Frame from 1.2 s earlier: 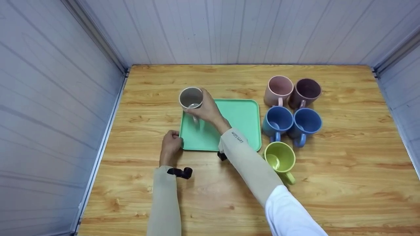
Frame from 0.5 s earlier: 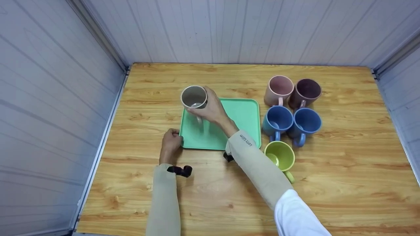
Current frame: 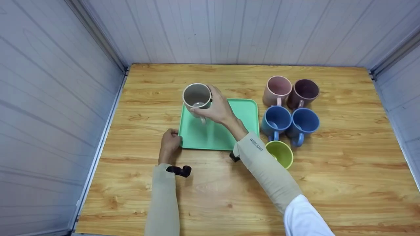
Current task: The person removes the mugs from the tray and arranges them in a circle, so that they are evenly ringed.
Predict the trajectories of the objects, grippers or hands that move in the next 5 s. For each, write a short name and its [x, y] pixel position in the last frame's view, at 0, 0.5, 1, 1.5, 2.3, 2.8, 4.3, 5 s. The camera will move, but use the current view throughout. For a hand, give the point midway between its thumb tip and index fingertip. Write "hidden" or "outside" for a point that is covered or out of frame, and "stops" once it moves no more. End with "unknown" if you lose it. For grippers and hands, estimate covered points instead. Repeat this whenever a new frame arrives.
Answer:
light gray ceramic mug: [198, 100] [202, 104] [218, 110] [239, 117] [281, 124] [297, 129] [317, 155] [309, 160]
right hand: [195, 95] [199, 99] [216, 105] [239, 113] [281, 122] [299, 128] [319, 154] [309, 158]

